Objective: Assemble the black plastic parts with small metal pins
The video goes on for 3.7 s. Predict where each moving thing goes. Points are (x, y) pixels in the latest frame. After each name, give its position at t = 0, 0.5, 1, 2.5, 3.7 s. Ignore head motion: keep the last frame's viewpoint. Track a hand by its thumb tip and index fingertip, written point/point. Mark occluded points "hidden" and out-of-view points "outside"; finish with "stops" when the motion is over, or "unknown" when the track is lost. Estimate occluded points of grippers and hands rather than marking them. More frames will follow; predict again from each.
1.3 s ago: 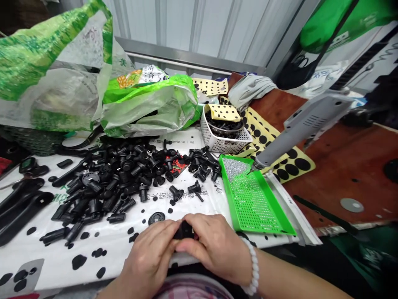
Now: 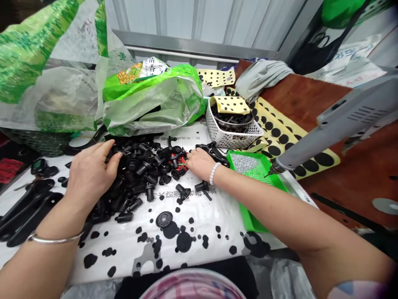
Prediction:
round black plastic disc: (164, 219) (165, 219) (169, 213) (183, 232) (185, 240)
small metal pin: hidden (197, 165) (195, 209) (189, 232) hidden
left hand: (125, 151)/(116, 141) (168, 223)/(164, 205) (163, 211)/(175, 206) (183, 243)/(182, 218) (175, 245)/(185, 233)
right hand: (188, 165)/(191, 167) (201, 169)/(199, 171) (208, 212)/(203, 216) (193, 234)/(187, 238) (179, 262)/(176, 231)

